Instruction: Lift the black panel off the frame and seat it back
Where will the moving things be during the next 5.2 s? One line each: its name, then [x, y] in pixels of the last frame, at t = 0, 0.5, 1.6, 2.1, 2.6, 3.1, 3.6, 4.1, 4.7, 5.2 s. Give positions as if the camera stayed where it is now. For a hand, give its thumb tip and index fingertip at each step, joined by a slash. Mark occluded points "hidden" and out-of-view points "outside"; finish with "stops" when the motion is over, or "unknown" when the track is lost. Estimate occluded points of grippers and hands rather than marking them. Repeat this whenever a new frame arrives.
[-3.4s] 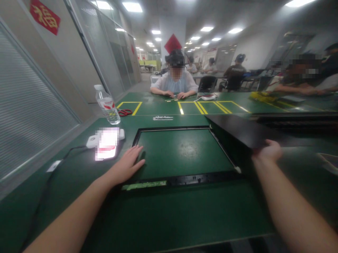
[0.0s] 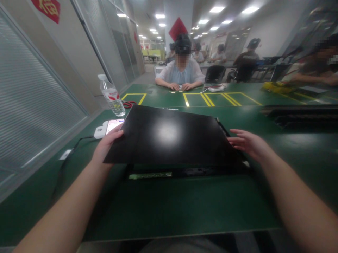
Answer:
flat black display panel: [174, 136] [176, 137] [181, 138] stops
left hand: [128, 131]/[131, 122] [131, 133]/[132, 124] [139, 137]/[140, 130] [141, 139]/[141, 132] stops
right hand: [235, 136]/[230, 132] [234, 132]/[228, 132] [234, 133]/[231, 134] [231, 136]/[229, 137] [230, 139]/[228, 140] [230, 140]/[228, 141] [230, 141]/[228, 141] [231, 140]/[228, 141] [232, 141]/[229, 140] [234, 148]/[226, 140]

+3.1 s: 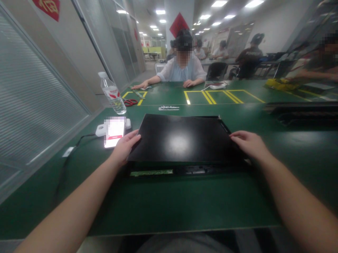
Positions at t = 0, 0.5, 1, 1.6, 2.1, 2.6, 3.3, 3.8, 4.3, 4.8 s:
left hand: [142, 138]/[143, 130] [143, 137]/[144, 130] [142, 138]/[143, 131] [142, 138]/[143, 131] [142, 138]/[143, 131] [143, 138]/[142, 133] [142, 143]/[142, 139] stops
right hand: [232, 138]/[229, 139] [232, 138]/[229, 139] [233, 138]/[230, 139] [233, 139]/[230, 138] [236, 145]/[227, 138] stops

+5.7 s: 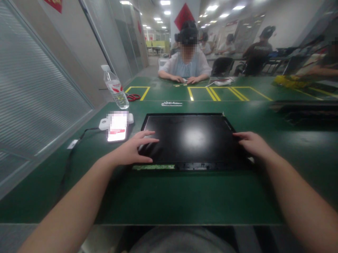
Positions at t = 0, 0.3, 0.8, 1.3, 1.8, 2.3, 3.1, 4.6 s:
left hand: [152, 160]/[158, 142] [149, 160]/[158, 144] [147, 161]/[159, 147] [148, 161]/[160, 147] [149, 160]/[160, 145] [149, 160]/[159, 146] [149, 160]/[159, 145] [140, 133]/[144, 128]
right hand: [240, 145]/[231, 136] [240, 145]/[232, 136] [240, 145]/[231, 136] [240, 144]/[231, 136] [234, 142]/[230, 136] [232, 158]/[230, 135] [230, 158]/[227, 136] [230, 140]/[229, 134]

